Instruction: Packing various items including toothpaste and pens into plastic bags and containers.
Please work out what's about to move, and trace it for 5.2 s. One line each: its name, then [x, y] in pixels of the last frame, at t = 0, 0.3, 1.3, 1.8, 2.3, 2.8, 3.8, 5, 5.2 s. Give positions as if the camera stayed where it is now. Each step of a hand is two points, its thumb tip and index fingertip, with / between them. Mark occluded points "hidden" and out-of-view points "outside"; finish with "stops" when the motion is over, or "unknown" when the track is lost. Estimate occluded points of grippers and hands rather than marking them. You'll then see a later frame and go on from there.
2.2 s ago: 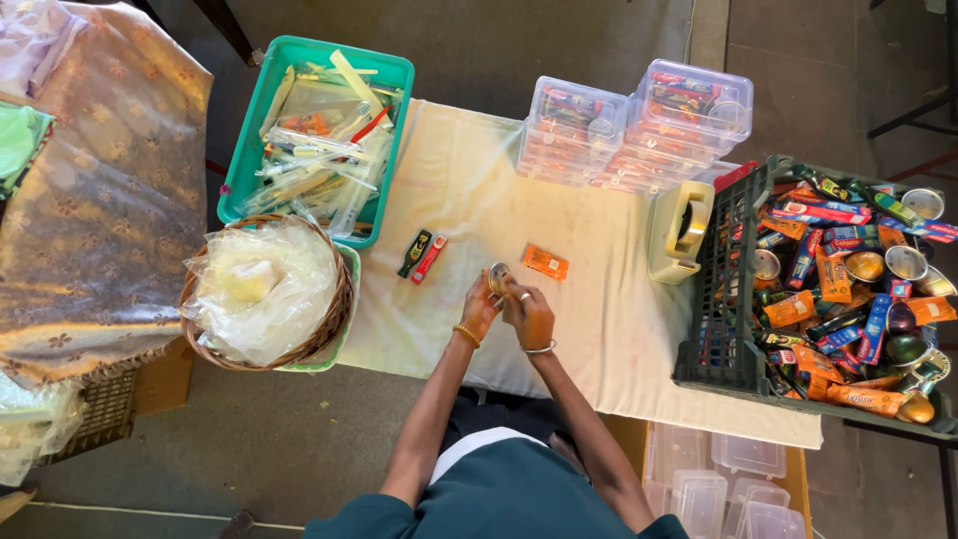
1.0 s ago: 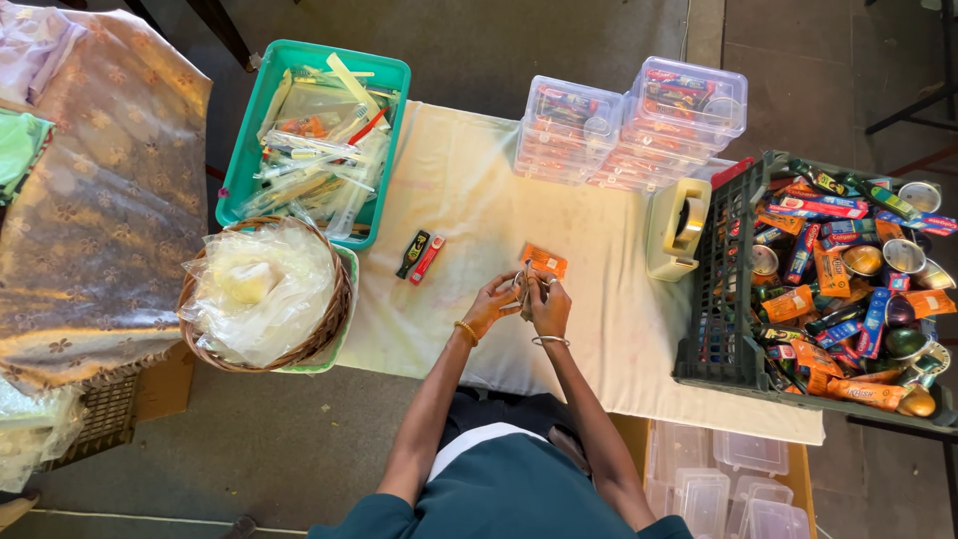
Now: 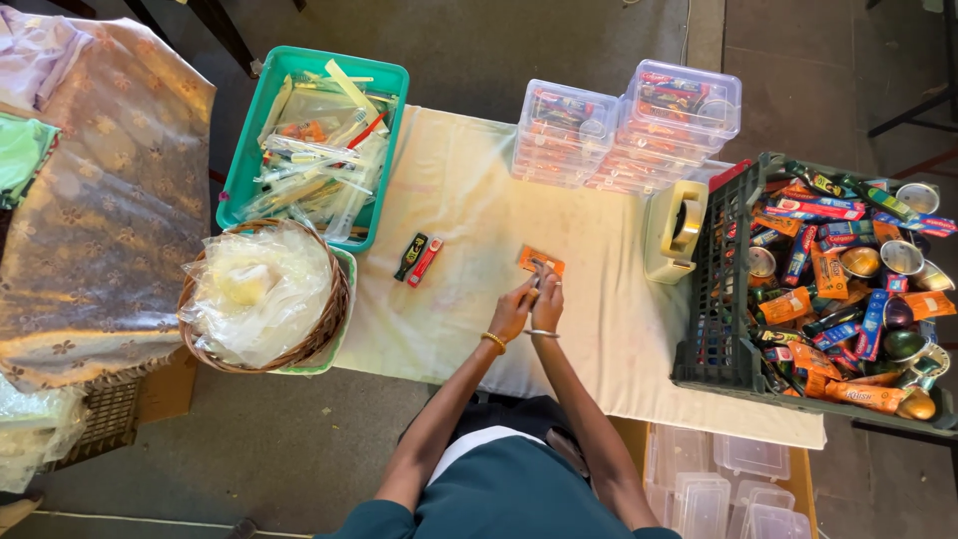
small round foil-topped capsule: [536, 280] hidden hidden [535, 281] [529, 287] [522, 292] [531, 274] [504, 267] [512, 272]
pinkish-brown wiping cloth: [546, 277] [515, 282] [510, 285] [510, 285] [511, 285] [519, 289] [532, 296] [519, 281] [507, 292]
left hand: [530, 289]/[533, 280] [497, 263]/[520, 281] [496, 261]/[527, 271] [545, 294]/[536, 287] [474, 261]/[529, 273] [529, 290]/[533, 295] [532, 281]/[534, 260] [495, 267]/[505, 264] [493, 267]/[506, 267]
right hand: [555, 274]/[542, 270] [512, 291]/[511, 271] [504, 299]/[502, 283] [535, 275]/[534, 266] [509, 289]/[511, 270] [524, 284]/[522, 281] [532, 283]/[537, 267] [519, 280]/[519, 265] [504, 289]/[501, 273]

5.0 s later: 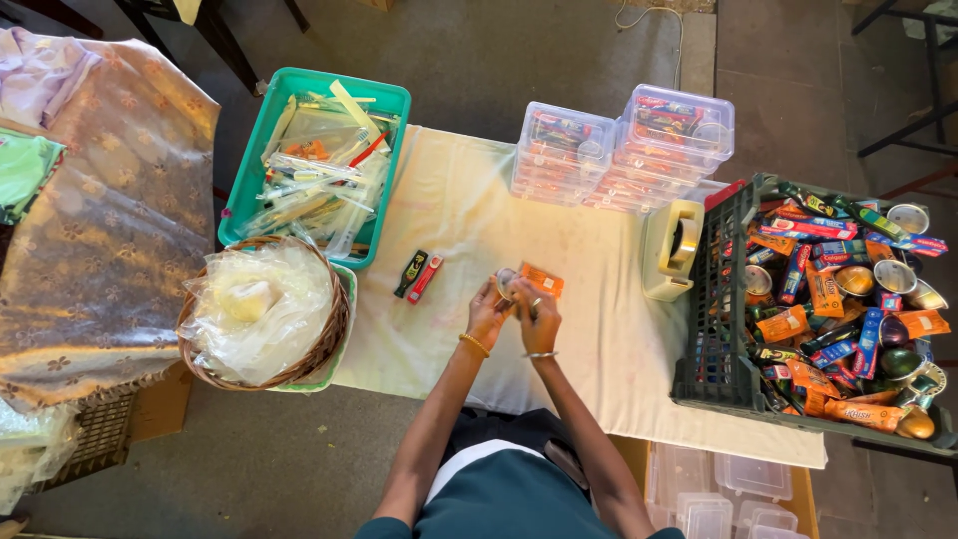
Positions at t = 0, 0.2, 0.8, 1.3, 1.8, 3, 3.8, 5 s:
small round foil-topped capsule: [504, 280] [513, 285] [511, 296] [499, 280] [506, 279] [526, 313] hidden [440, 283]
small orange tube: [542, 279] [542, 279] [542, 279] [542, 279] [542, 279] [542, 279] [542, 279] [519, 297]
left hand: [496, 280]/[506, 277] [494, 280]/[507, 280] [503, 283]/[516, 288] [488, 277]/[500, 276] [489, 277]/[503, 277] [530, 330]/[538, 293] [513, 301]/[518, 310] [496, 318]/[484, 293]
right hand: [519, 292]/[520, 277] [505, 301]/[503, 285] [521, 289]/[521, 274] [515, 296]/[514, 280] [504, 300]/[503, 285] [542, 290]/[519, 300] [510, 296]/[509, 284] [528, 299]/[536, 293]

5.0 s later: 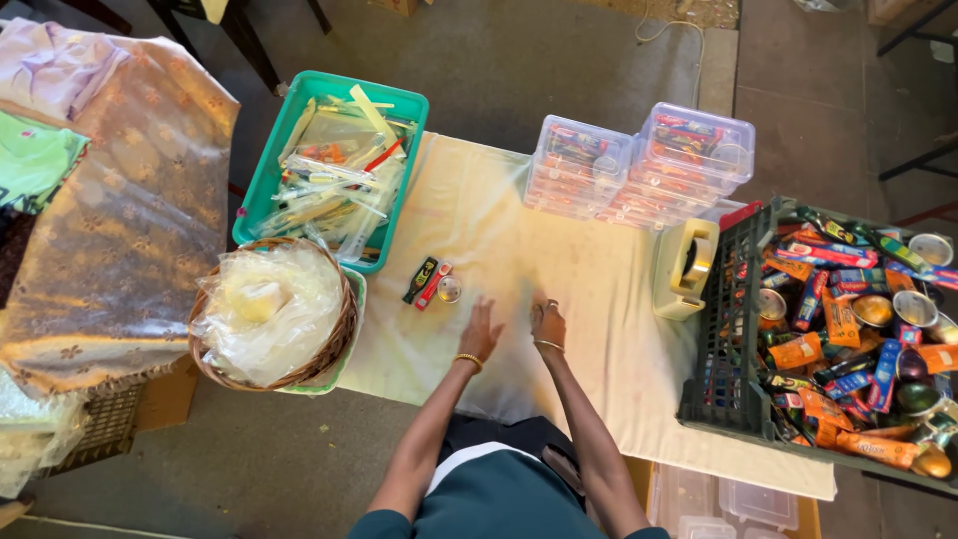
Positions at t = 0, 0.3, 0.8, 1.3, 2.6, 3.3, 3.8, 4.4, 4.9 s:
small orange tube: [528, 303] [523, 307] [501, 312] [511, 299] [505, 333] [514, 337] [512, 333] [518, 337] [522, 341]
pinkish-brown wiping cloth: [539, 305] [540, 302] [556, 293] [507, 308] hidden [529, 306] [525, 306] [519, 306] [537, 307]
left hand: [503, 322]/[492, 297] [529, 314]/[534, 309] [497, 298]/[504, 296] [484, 295]/[509, 301] [513, 293]/[521, 319] [512, 293]/[531, 311] [499, 287]/[525, 313] [518, 291]/[524, 307] [541, 327]/[537, 330]
right hand: [536, 304]/[545, 299] [539, 297]/[538, 309] [568, 295]/[569, 288] [503, 328]/[497, 301] [511, 315]/[514, 299] [527, 308]/[529, 289] [521, 308]/[526, 287] [513, 313]/[514, 293] [537, 302]/[544, 305]

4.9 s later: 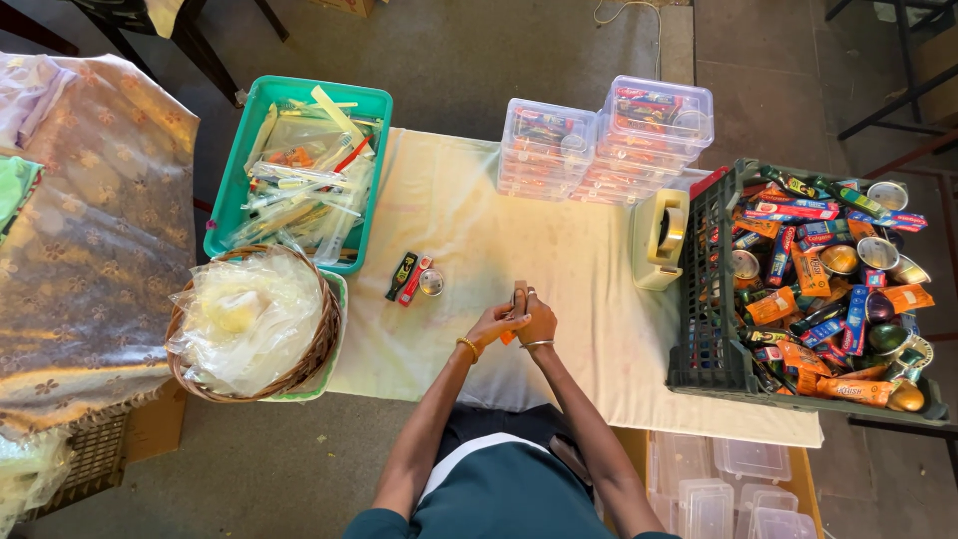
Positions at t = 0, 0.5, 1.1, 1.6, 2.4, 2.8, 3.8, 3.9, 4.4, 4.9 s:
small orange tube: [507, 331] [520, 295] hidden hidden [494, 321] [459, 315] [373, 300] [359, 291] stops
pinkish-brown wiping cloth: [519, 296] [525, 288] [530, 278] [516, 273] [506, 286] [537, 302] [612, 340] [606, 339] [596, 339] [596, 339]
left hand: [525, 315]/[521, 319] [530, 301]/[522, 283] [505, 282]/[519, 281] [492, 283]/[525, 281] [496, 290]/[513, 294] [466, 285]/[494, 281] [412, 318]/[398, 307] [414, 330]/[403, 321] [369, 318]/[369, 312] [287, 294]/[214, 277]
right hand: [518, 291]/[526, 293] [544, 282]/[518, 277] [529, 280]/[519, 272] [513, 275]/[523, 255] [505, 286]/[499, 287] [475, 306]/[475, 287] [617, 348]/[633, 342] [606, 343]/[620, 339] [465, 305]/[463, 301] [252, 275]/[243, 249]

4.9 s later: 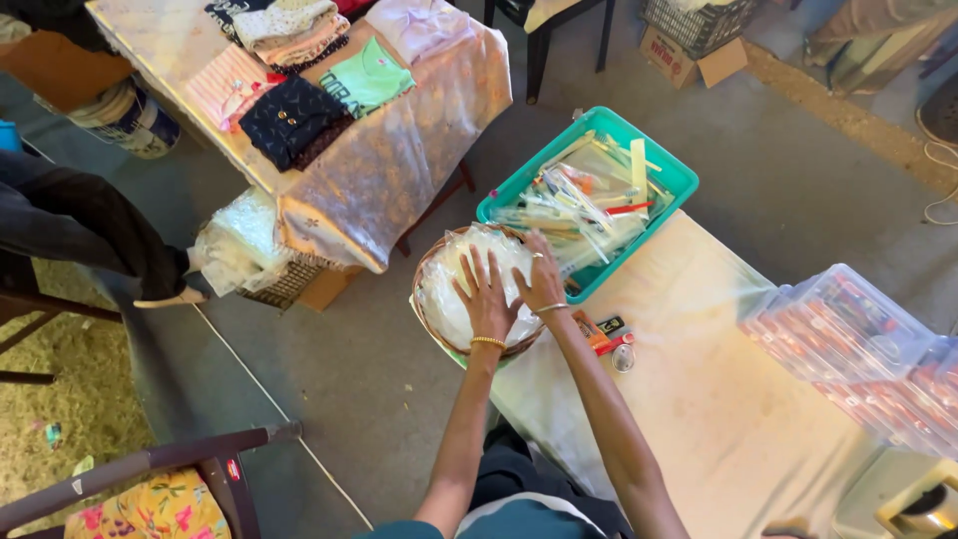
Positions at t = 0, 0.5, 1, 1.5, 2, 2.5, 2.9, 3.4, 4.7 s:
clear plastic bag: hidden hidden [536, 195] [657, 345] [665, 406] [662, 402] [627, 411] [641, 426] [665, 403]
left hand: [522, 293]/[488, 245] [529, 312]/[500, 269] [527, 313]/[496, 274] [620, 336]/[619, 316] [627, 409]/[628, 399] [643, 378]/[640, 378] [611, 362]/[606, 362] [618, 401]/[613, 395] [638, 364]/[646, 369]
right hand: [515, 263]/[523, 239] [506, 236]/[510, 234] [568, 205]/[571, 204] [705, 340]/[712, 343] [701, 425]/[697, 425] [703, 416]/[696, 413] [662, 433]/[660, 427] [675, 442]/[693, 438] [693, 433]/[687, 414]

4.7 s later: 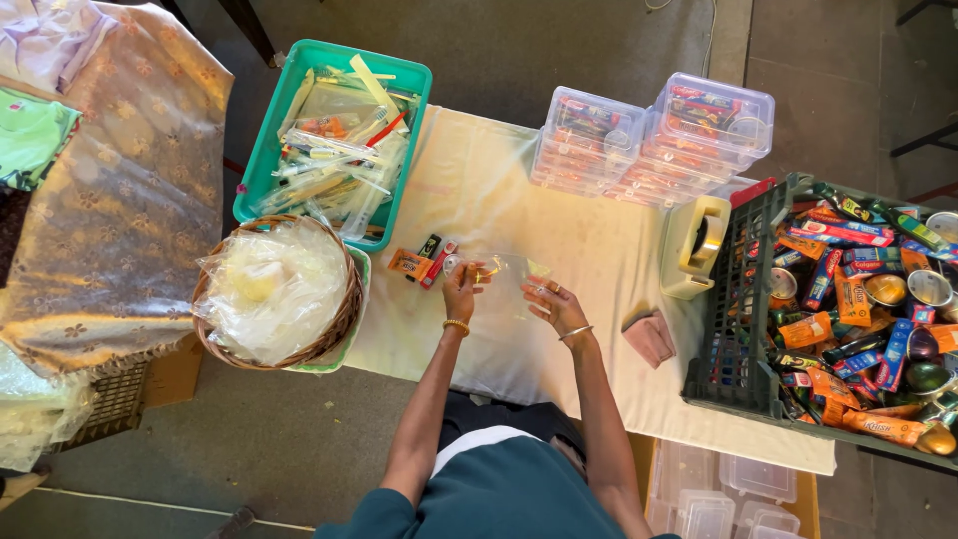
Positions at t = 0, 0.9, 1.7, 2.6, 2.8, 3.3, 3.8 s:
red and blue toothpaste pack: [437, 264] [437, 264] [437, 264] [435, 251] [470, 259] [531, 270] [513, 273]
clear plastic bag: [509, 280] [496, 282] [501, 284] [392, 250] [406, 249] [448, 263] [451, 265]
left hand: [472, 262]/[482, 262] [469, 257]/[478, 259] [490, 266]/[524, 271] [384, 254]/[367, 233] [399, 251]/[405, 231] [439, 252]/[447, 240] [443, 255]/[451, 242]
right hand: [539, 289]/[531, 278] [513, 301]/[504, 289] [499, 309]/[495, 272] [427, 280]/[414, 269] [452, 284]/[444, 272] [555, 270]/[567, 264] [534, 280]/[544, 274]

